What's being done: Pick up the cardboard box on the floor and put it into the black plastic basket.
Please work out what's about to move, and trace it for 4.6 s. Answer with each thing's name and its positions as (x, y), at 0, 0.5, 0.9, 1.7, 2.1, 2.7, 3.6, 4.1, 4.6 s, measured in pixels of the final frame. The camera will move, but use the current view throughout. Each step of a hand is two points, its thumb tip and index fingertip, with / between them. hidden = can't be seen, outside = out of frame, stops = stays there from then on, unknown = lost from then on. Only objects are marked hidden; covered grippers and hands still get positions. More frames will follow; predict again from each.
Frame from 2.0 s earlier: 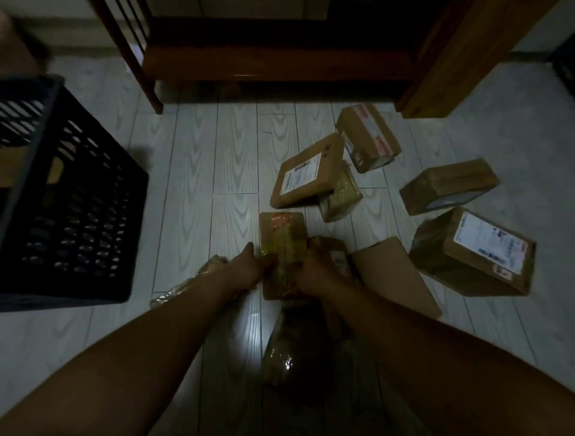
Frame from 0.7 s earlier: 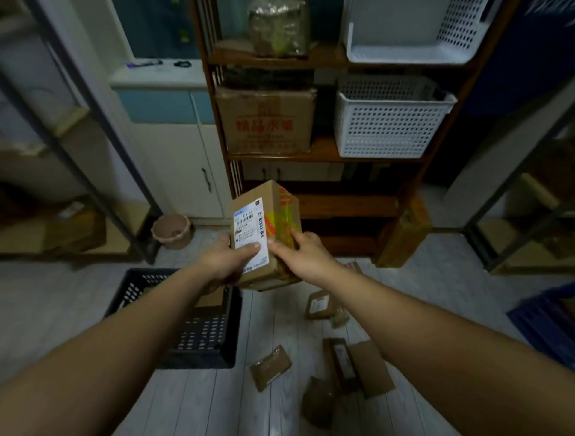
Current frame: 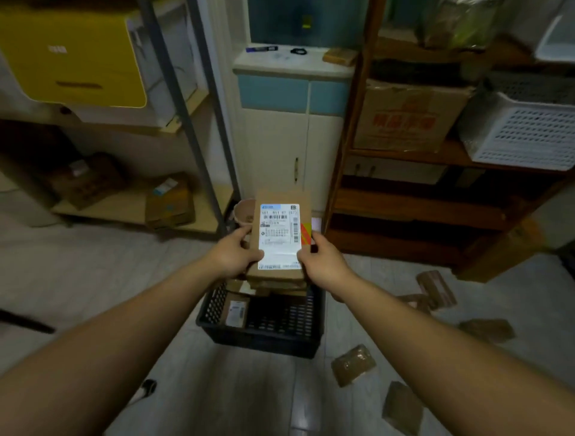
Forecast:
cardboard box with yellow-orange tape and blue-white label: (280, 241) (260, 271) (257, 303) (257, 309) (257, 310) (256, 316) stops
left hand: (264, 254)/(255, 225) (249, 274)/(249, 264) (248, 292)/(248, 294) (250, 305)/(252, 307) (250, 311)/(253, 308) (248, 323)/(251, 302) (253, 285)/(252, 277) (347, 308)/(342, 282) (503, 380)/(476, 336)
right hand: (300, 247)/(297, 232) (269, 274)/(271, 255) (264, 292)/(263, 294) (263, 306)/(261, 301) (263, 313)/(262, 307) (259, 325)/(264, 306) (298, 286)/(302, 281) (443, 339)/(447, 332) outside

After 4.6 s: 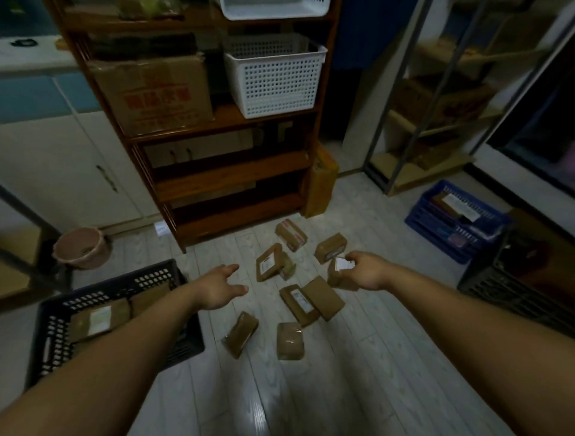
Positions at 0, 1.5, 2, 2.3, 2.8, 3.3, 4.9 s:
taped cardboard box with small white-yellow label: (241, 333) (239, 305) (198, 242) (135, 213) (12, 259) (73, 275) (152, 338)
left hand: (249, 284)/(238, 260) (221, 309)/(221, 314) (160, 247)/(166, 255) (98, 234)/(86, 223) outside (62, 283)/(52, 272) (128, 347)/(129, 329)
right hand: (336, 270)/(347, 255) (242, 293)/(250, 289) (220, 239)/(220, 223) (160, 198)/(171, 181) (43, 253)/(59, 253) (88, 283)/(86, 255) (151, 338)/(157, 325)

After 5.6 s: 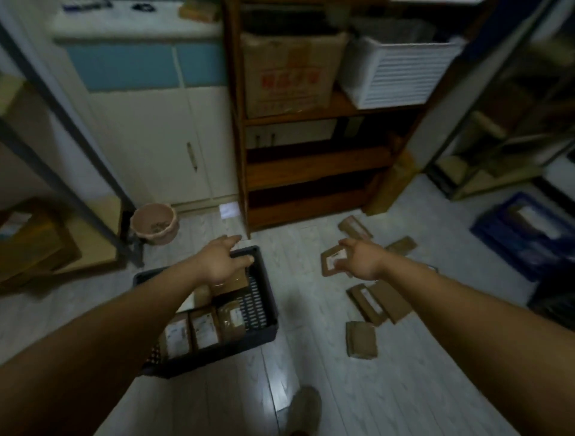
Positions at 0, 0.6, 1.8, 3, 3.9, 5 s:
cardboard box with large white label and red sticker: (418, 276) (418, 276) (418, 276) (469, 224) (399, 190) (235, 283)
left hand: (253, 257)/(240, 234) (522, 294)/(481, 251) (477, 255)/(452, 248) (472, 224)/(462, 216) (404, 217)/(383, 203) (227, 300)/(220, 280)
right hand: (333, 261)/(340, 240) outside (529, 257)/(527, 249) (508, 217)/(502, 210) (436, 190)/(425, 161) (246, 287)/(242, 267)

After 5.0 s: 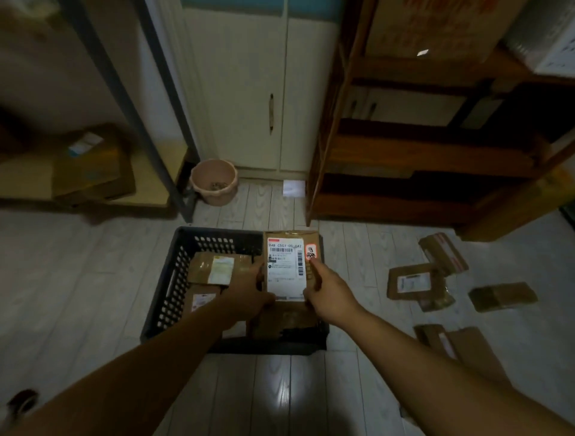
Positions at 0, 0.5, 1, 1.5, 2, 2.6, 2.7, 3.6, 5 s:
cardboard box with large white label and red sticker: (291, 274) (291, 299) (292, 300) (291, 297) (294, 298) (290, 302) (293, 303) (295, 311) (295, 311)
left hand: (274, 296)/(271, 263) (280, 314)/(276, 291) (260, 329)/(267, 306) (245, 326)/(264, 312) (252, 322)/(260, 307) (250, 322)/(260, 307) (249, 324)/(260, 308) (251, 312)/(255, 294) outside
right hand: (305, 286)/(306, 255) (286, 320)/(299, 286) (279, 321)/(300, 286) (270, 309)/(288, 278) (275, 311)/(293, 280) (268, 316)/(288, 289) (270, 320)/(290, 289) (336, 293)/(353, 288) outside

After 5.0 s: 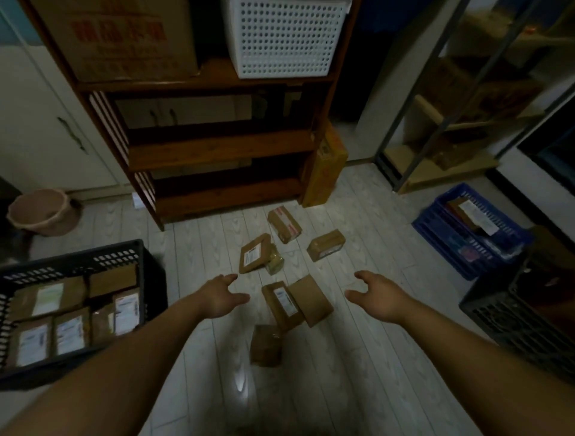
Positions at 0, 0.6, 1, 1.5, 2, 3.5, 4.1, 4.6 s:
flat cardboard box with white label and handwriting: (282, 305) (281, 306) (279, 300) (245, 252) (17, 249) outside (37, 297) (35, 297)
left hand: (250, 294)/(234, 272) (278, 305)/(262, 294) (277, 303)/(268, 292) (240, 265)/(217, 242) outside outside (20, 318)/(17, 300) (29, 319)/(23, 300)
right hand: (344, 290)/(355, 272) (291, 310)/(293, 302) (290, 309)/(292, 297) (279, 252)/(273, 233) (48, 254)/(48, 199) outside (59, 303)/(64, 289) (55, 309)/(59, 294)

